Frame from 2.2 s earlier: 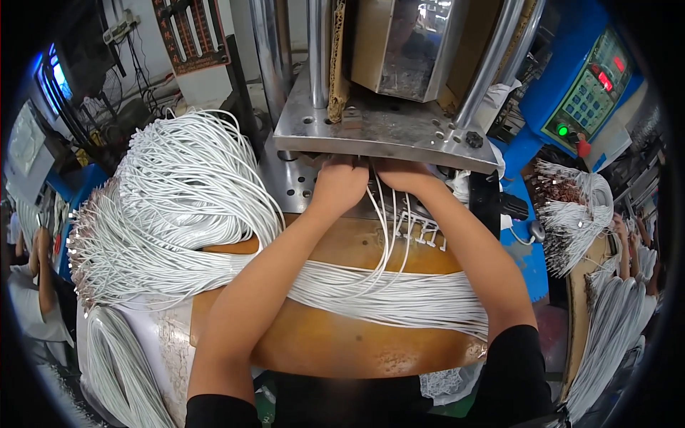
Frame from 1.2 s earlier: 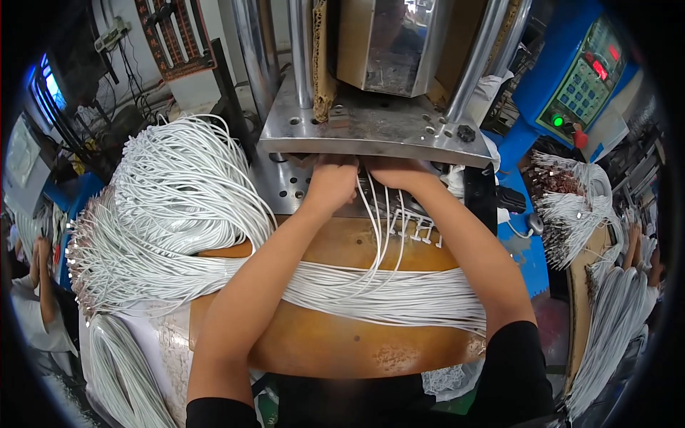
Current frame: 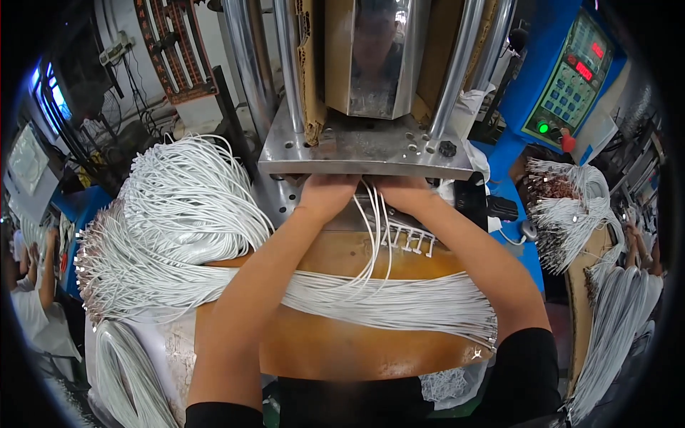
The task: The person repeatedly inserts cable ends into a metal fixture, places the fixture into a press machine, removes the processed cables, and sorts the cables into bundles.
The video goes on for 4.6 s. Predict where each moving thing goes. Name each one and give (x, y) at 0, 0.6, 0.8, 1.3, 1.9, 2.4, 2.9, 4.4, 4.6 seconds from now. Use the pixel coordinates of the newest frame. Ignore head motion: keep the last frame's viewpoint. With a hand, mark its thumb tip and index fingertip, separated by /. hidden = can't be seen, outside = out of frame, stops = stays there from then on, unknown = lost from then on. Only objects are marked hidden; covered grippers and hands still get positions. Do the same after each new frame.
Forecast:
metal fixture bar: (410, 230) (410, 230) (410, 230) (410, 230) (410, 230) (410, 230) (410, 230) (429, 229) (426, 232)
set of four white cables: hidden hidden hidden hidden hidden hidden (393, 270) (388, 309) (384, 316)
white plastic molding runner: (408, 240) (408, 240) (408, 240) (408, 240) (408, 240) (519, 272) hidden hidden hidden
left hand: (348, 178)/(354, 160) (334, 197)/(335, 178) (309, 321)/(304, 288) (271, 357)/(269, 325) (344, 378)/(351, 339) (389, 301)/(362, 275) (372, 279)/(369, 272) (430, 255)/(427, 268) (418, 252)/(418, 258)
right hand: (368, 177)/(365, 161) (395, 193)/(387, 172) (427, 309)/(425, 274) (435, 357)/(435, 323) (421, 324)/(434, 274) (507, 282)/(505, 275) (445, 283)/(448, 266) (442, 248)/(436, 230) (439, 247)/(434, 237)

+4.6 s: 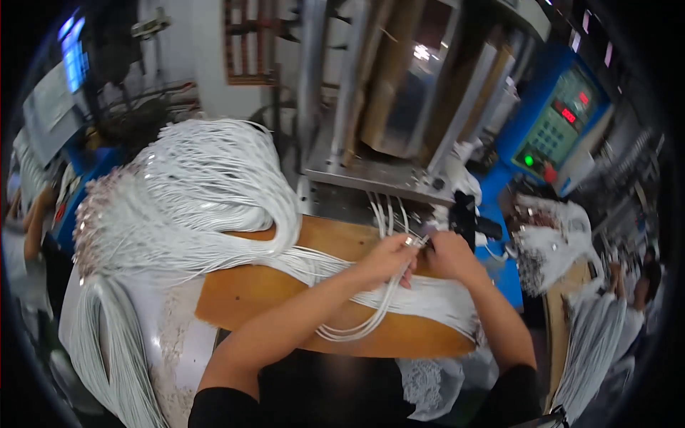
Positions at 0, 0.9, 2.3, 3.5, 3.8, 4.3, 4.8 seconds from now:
metal fixture bar: (424, 240) (413, 237) (421, 243) (413, 249) (415, 250) (434, 274) (434, 274)
set of four white cables: (387, 216) (387, 216) (387, 216) (387, 216) (387, 216) (385, 236) (384, 228)
set of four white cables: (383, 305) (389, 313) (396, 308) (394, 309) (394, 311) (406, 315) (406, 315)
left hand: (419, 249)/(418, 256) (420, 276)/(419, 277) (415, 257)/(409, 268) (404, 255)/(401, 263) (404, 255)/(401, 264) (381, 205)/(384, 205) (391, 195)/(398, 201)
right hand: (435, 252)/(430, 244) (431, 255)/(422, 255) (430, 264)/(428, 259) (425, 268)/(424, 263) (427, 267)/(426, 262) (414, 191)/(418, 183) (410, 180)/(415, 169)

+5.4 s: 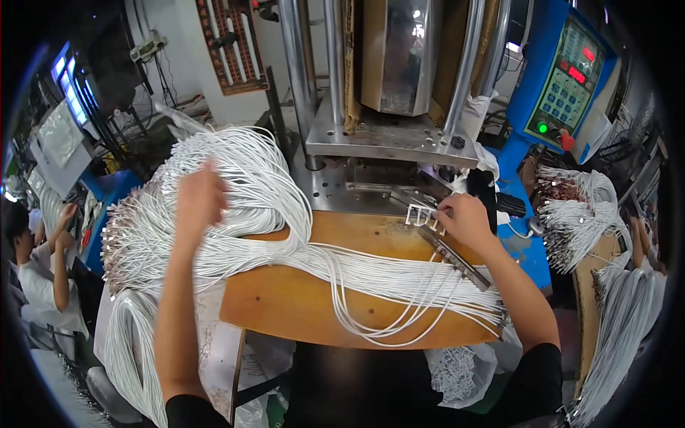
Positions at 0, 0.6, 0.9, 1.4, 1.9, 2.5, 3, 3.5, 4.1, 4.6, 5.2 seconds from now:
metal fixture bar: (454, 259) (447, 245) (433, 183) hidden hidden hidden hidden hidden hidden hidden hidden
metal fixture bar: (415, 203) (441, 210) (441, 210) (441, 210) (441, 210) hidden hidden hidden hidden hidden hidden
set of four white cables: (424, 302) (420, 296) (426, 235) (404, 231) (402, 228) (410, 225) (410, 214) stops
left hand: (236, 170)/(244, 195) (411, 226)/(406, 213) (436, 269)/(430, 262) (400, 195)/(396, 189) (371, 176)/(376, 164) (375, 169)/(378, 158) (341, 313)/(344, 271) (299, 322)/(310, 296) (399, 347)/(410, 298) (387, 284)/(379, 253) (376, 268)/(366, 257)
right hand: (438, 212)/(447, 213) (471, 263)/(475, 263) (446, 187)/(446, 185) (431, 154)/(424, 149) (395, 175)/(392, 163) (409, 171)/(408, 157) (447, 330)/(449, 283) (449, 330)/(453, 299) (444, 325)/(451, 280) (484, 309)/(479, 281) (422, 278)/(419, 252)

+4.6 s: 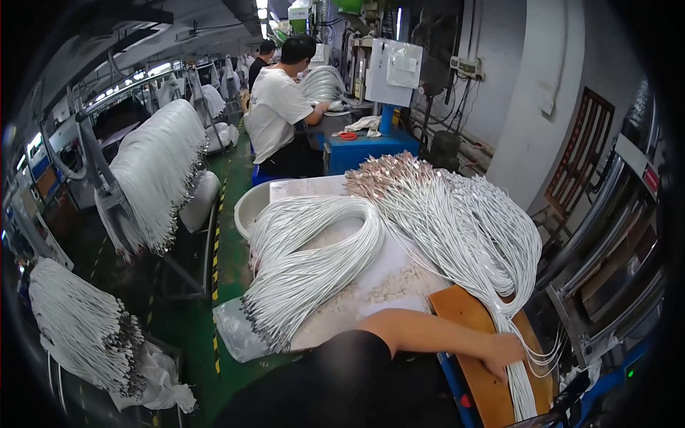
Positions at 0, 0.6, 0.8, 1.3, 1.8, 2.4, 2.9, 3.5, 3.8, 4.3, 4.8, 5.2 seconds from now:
set of four white cables: hidden hidden hidden hidden (518, 389) (522, 388) (534, 381) (497, 425) (497, 394) (485, 403) (505, 401) (510, 398)
left hand: (501, 383)/(516, 364) (509, 369)/(511, 359) (504, 380)/(508, 371) (504, 386)/(508, 378) (508, 390)/(510, 379) (521, 388)/(520, 379) (527, 373)/(523, 370) (527, 425)/outside (548, 382)/(539, 389) (533, 392)/(535, 389) (538, 397)/(549, 396) (542, 389)/(546, 390)
right hand: outside/(536, 426) (514, 400)/(529, 385) (512, 401)/(527, 388) (508, 405)/(520, 393) (511, 403)/(522, 394) (512, 408)/(519, 404) (547, 421)/(550, 415) (542, 418)/(551, 405) (556, 389)/(565, 376) (550, 388)/(545, 386) stops

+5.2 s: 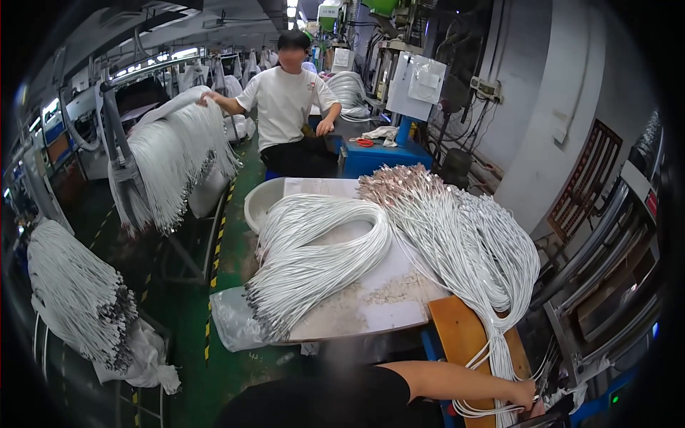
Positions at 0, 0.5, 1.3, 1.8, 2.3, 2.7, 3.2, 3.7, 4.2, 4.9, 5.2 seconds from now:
metal fixture bar: hidden hidden hidden hidden hidden hidden hidden hidden (547, 398) (548, 386) (549, 380)
metal fixture bar: hidden (533, 395) (540, 393) (543, 399) (538, 412) (528, 412) hidden hidden hidden hidden (526, 410)
set of four white cables: (546, 366) (546, 366) (546, 366) (546, 366) (544, 365) (536, 372) (542, 375) (543, 368) (531, 369) (518, 334) hidden
set of four white cables: (495, 411) (472, 414) (491, 415) (494, 418) (496, 416) (463, 396) (463, 396) (463, 396) (463, 396) (463, 396) (490, 415)
left hand: (526, 406)/(530, 407) (518, 408)/(515, 407) (531, 400)/(524, 404) (531, 388)/(525, 395) (539, 366)/(537, 368) (546, 376)/(549, 375) (552, 376)/(552, 380) (557, 358)/(553, 366) (535, 385)/(532, 393) (517, 357)/(517, 353) (520, 405)/(530, 397)
right hand: (535, 406)/(534, 402) (534, 408)/(528, 407) (533, 414)/(530, 413) (531, 418)/(529, 419) (537, 414)/(537, 416) (542, 406)/(543, 408) (568, 386)/(571, 385) (573, 342)/(574, 342) (553, 393)/(555, 395) outside outside

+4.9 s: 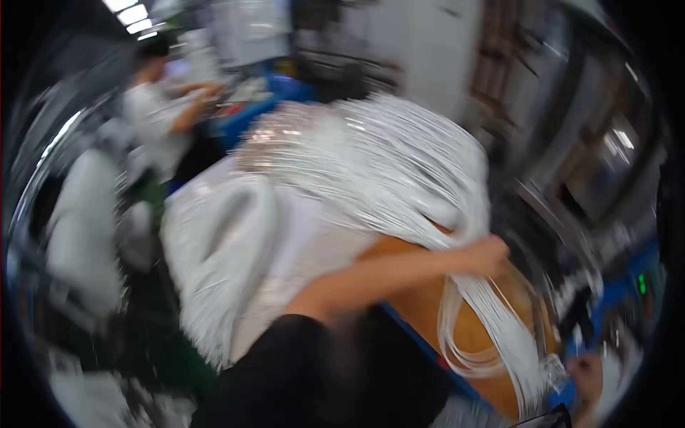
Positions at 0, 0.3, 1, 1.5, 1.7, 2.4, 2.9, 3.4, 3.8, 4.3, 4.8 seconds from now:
set of four white cables: (476, 366) (491, 356) (524, 283) (532, 270) (534, 275) (534, 280) (526, 354) stops
left hand: (499, 274)/(497, 267) (525, 332)/(535, 317) (535, 266)/(527, 264) (522, 243)/(521, 238) (528, 250)/(527, 247) (531, 237)/(540, 225) (434, 311)/(455, 281) (387, 318)/(419, 285) (400, 321)/(436, 288) (399, 318)/(435, 286) (503, 378)/(531, 345)
right hand: (569, 359)/(572, 353) (541, 352)/(543, 351) (556, 250)/(561, 242) (532, 257)/(534, 246) (536, 269)/(536, 262) (544, 262)/(551, 248) (534, 224)/(534, 215) (494, 348)/(514, 319) (480, 399)/(513, 366) (479, 397)/(516, 363) (503, 349)/(531, 335)

